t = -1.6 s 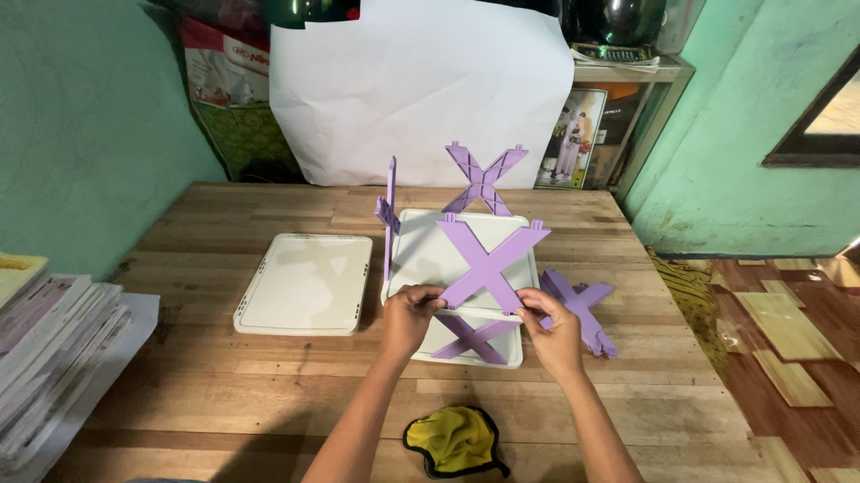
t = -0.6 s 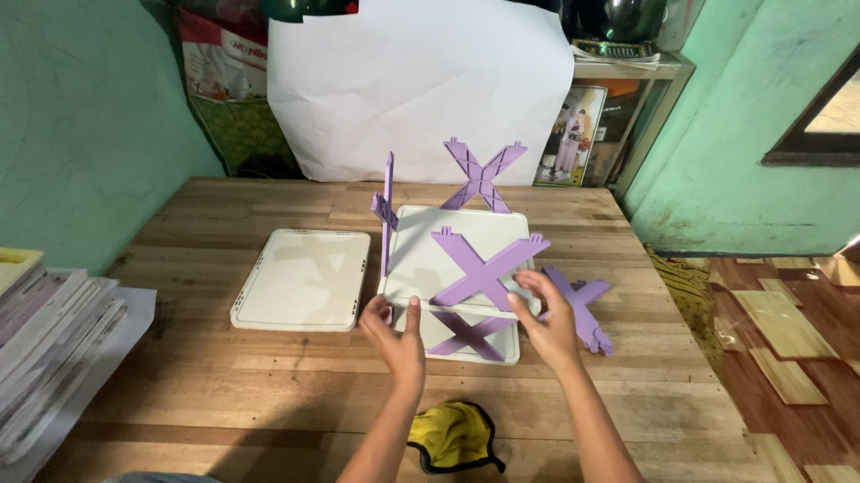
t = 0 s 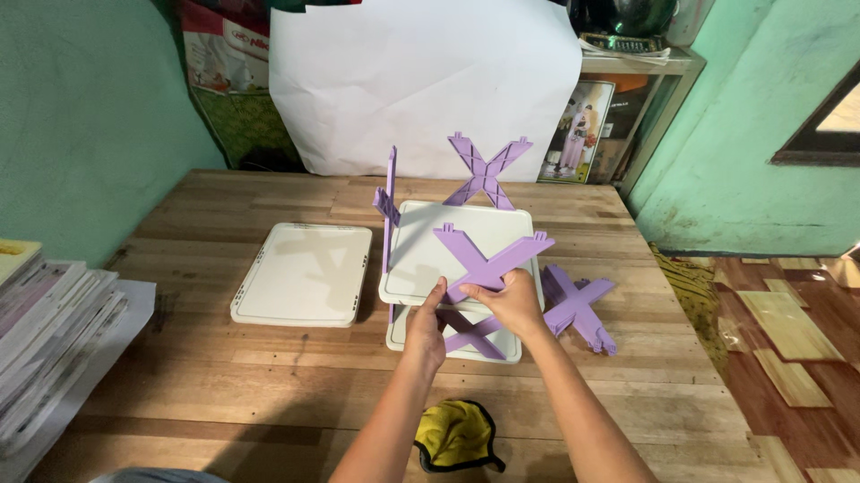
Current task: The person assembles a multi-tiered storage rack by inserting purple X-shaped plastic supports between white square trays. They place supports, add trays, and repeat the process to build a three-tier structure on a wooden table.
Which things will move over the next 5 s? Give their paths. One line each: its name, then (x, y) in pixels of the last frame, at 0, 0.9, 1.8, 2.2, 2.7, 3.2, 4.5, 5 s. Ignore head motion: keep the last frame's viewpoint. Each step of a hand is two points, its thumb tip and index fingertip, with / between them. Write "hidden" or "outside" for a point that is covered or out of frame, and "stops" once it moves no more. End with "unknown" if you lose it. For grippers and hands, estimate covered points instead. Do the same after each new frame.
white square tray: (305, 272) (305, 272) (305, 272) (305, 272) (305, 272) (305, 272) (306, 270) (261, 208)
white and purple tiered rack: (458, 255) (455, 256) (469, 256) (469, 257) (469, 257) (478, 280) stops
left hand: (441, 279)/(446, 284) (439, 284)/(439, 282) (526, 281)/(475, 260) (521, 287)/(483, 265) (520, 287)/(481, 265) (499, 301)/(466, 271) (338, 306)/(328, 307) (370, 273)/(351, 251)
right hand: (463, 289)/(472, 279) (461, 293)/(471, 284) (535, 292)/(519, 295) (531, 295)/(515, 296) (529, 296)/(516, 297) (537, 293)/(515, 297) (542, 311)/(533, 309) (514, 311)/(515, 292)

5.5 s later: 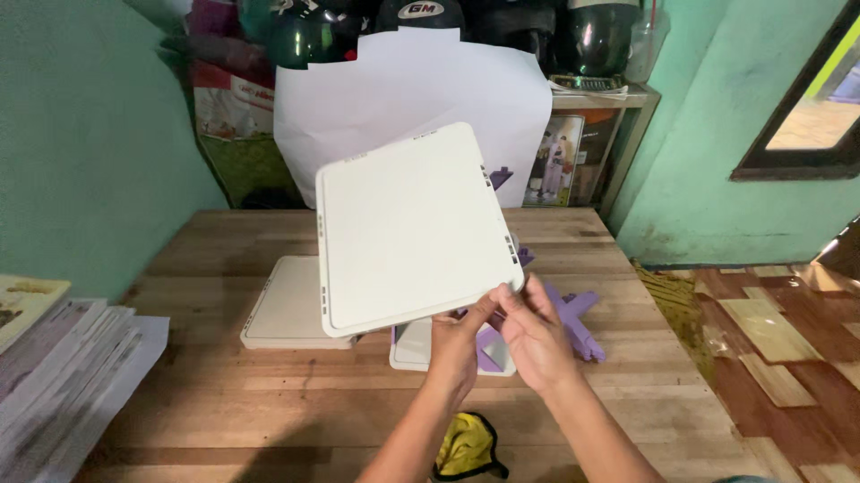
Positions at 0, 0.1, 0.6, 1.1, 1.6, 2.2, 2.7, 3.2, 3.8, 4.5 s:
white square tray: (414, 231) (425, 236) (496, 215) (485, 193) (488, 192) (481, 198) stops
left hand: (495, 297)/(488, 282) (504, 300)/(495, 282) (416, 273)/(432, 263) (461, 241)/(455, 234) (434, 239)/(429, 238) (426, 238)/(430, 244) stops
right hand: (507, 290)/(499, 274) (525, 268)/(523, 260) (616, 203)/(605, 201) (569, 241)/(552, 237) (570, 233)/(555, 229) (559, 233)/(543, 230) (560, 231)/(543, 227) (558, 231)/(542, 229) stops

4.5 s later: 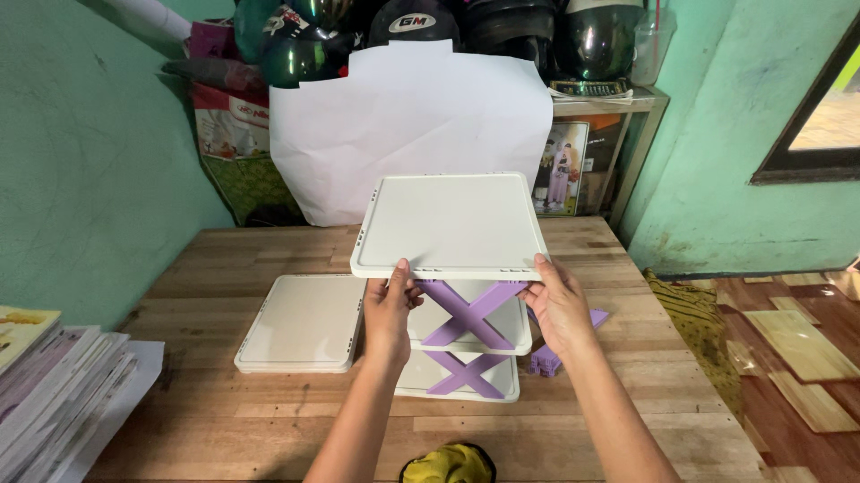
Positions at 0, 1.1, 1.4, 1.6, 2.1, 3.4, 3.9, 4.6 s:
purple X-shaped support: (468, 315) (472, 316) (472, 318) (468, 317) (469, 319) (474, 303) (510, 269) hidden
white square tray: (450, 224) (453, 225) (452, 226) (451, 227) (449, 229) (454, 218) (445, 218) (467, 215)
white and purple tiered rack: (457, 318) (453, 318) (453, 318) (450, 317) (450, 320) (454, 306) (442, 306) (462, 305)
left hand: (401, 262)/(406, 273) (407, 263)/(445, 270) (423, 261)/(446, 271) (420, 263)/(443, 273) (420, 265)/(442, 275) (385, 306)/(377, 303) (425, 338)/(385, 312) (501, 375)/(462, 319)
right hand: (542, 256)/(526, 254) (518, 262)/(495, 287) (516, 263)/(495, 289) (515, 263)/(494, 289) (514, 264)/(493, 290) (441, 329)/(489, 295) (490, 304)/(522, 269) (509, 304)/(512, 282)

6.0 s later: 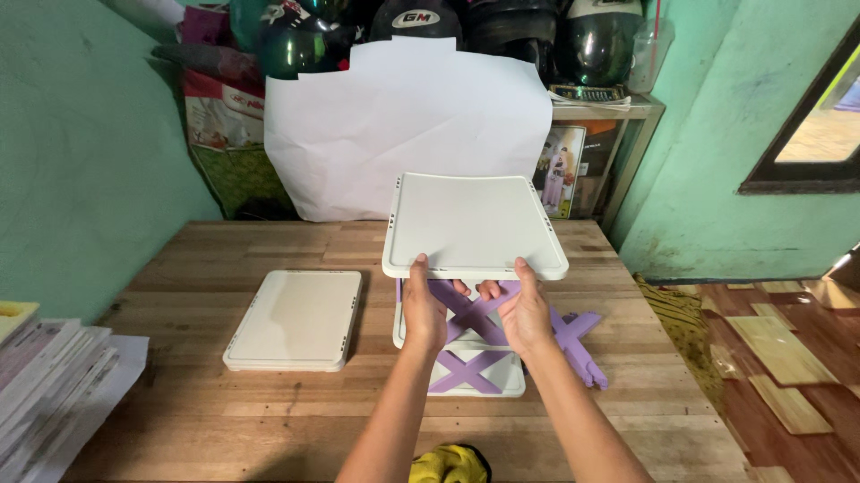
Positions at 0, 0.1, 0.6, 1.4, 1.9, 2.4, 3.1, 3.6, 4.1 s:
white square tray: (470, 224) (469, 224) (465, 224) (465, 222) (466, 223) (463, 224) (435, 220) (434, 223) (469, 219)
white and purple tiered rack: (464, 314) (462, 314) (459, 315) (460, 316) (460, 316) (455, 318) (438, 313) (425, 312) (460, 305)
left hand: (419, 256)/(448, 261) (417, 256)/(448, 262) (417, 260)/(448, 278) (417, 258)/(441, 270) (415, 258)/(445, 273) (414, 256)/(384, 253) (419, 274)/(417, 274) (459, 291)/(455, 289) (399, 277)/(393, 268)
right hand: (521, 256)/(497, 260) (520, 258)/(497, 262) (515, 261)/(493, 273) (535, 259)/(499, 255) (528, 257)/(496, 259) (477, 278)/(516, 280) (480, 254)/(532, 250) (485, 263)/(496, 243) (552, 230)/(552, 231)

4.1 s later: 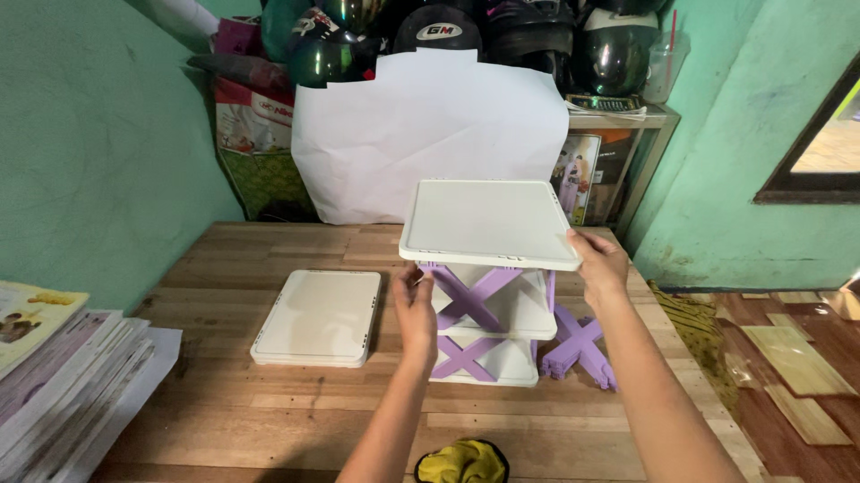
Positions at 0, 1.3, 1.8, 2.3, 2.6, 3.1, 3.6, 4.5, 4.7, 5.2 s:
purple X-shaped support: (582, 338) (582, 338) (582, 338) (582, 338) (582, 338) (582, 338) (582, 338) (585, 337) (596, 333) (643, 305)
left hand: (424, 275)/(418, 267) (423, 251)/(443, 254) (424, 254)/(444, 261) (425, 254)/(442, 259) (423, 255)/(437, 263) (428, 256)/(435, 260) (431, 258)/(446, 270) (469, 328)/(443, 304) stops
right hand: (570, 233)/(571, 235) (509, 253)/(489, 278) (507, 253)/(491, 274) (508, 253)/(490, 274) (529, 256)/(493, 270) (521, 256)/(487, 279) (544, 288)/(520, 293) (596, 367)/(611, 354) (610, 359)/(624, 349) (655, 334)/(671, 329)

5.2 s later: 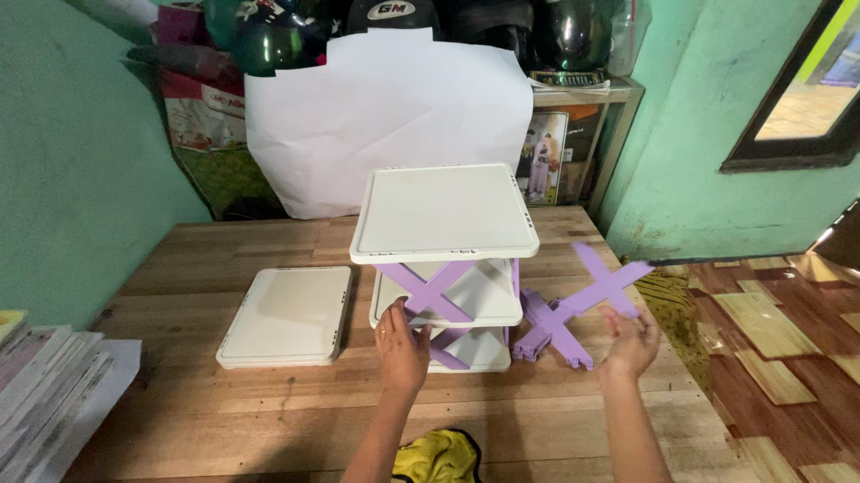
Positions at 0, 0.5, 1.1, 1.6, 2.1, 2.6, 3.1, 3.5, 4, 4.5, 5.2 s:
purple X-shaped support: (607, 286) (597, 230) (444, 198) (423, 203) stops
left hand: (429, 326)/(402, 297) (459, 298)/(452, 280) (387, 255)/(385, 240) (374, 255)/(372, 241) (372, 258)/(370, 243) (375, 256)/(371, 250) (378, 254)/(374, 250) (376, 255)/(374, 252) (374, 255)/(372, 251) (363, 265)/(373, 246) (388, 294)/(369, 240)
right hand: (620, 314)/(635, 309) (599, 283)/(613, 270) (460, 245)/(474, 218) (446, 243)/(455, 219) (443, 247)/(455, 225) (444, 240)/(447, 240) (444, 242)/(450, 242) (444, 243)/(451, 244) (446, 244)/(452, 246) (408, 232)/(419, 222) (400, 225)/(410, 217)

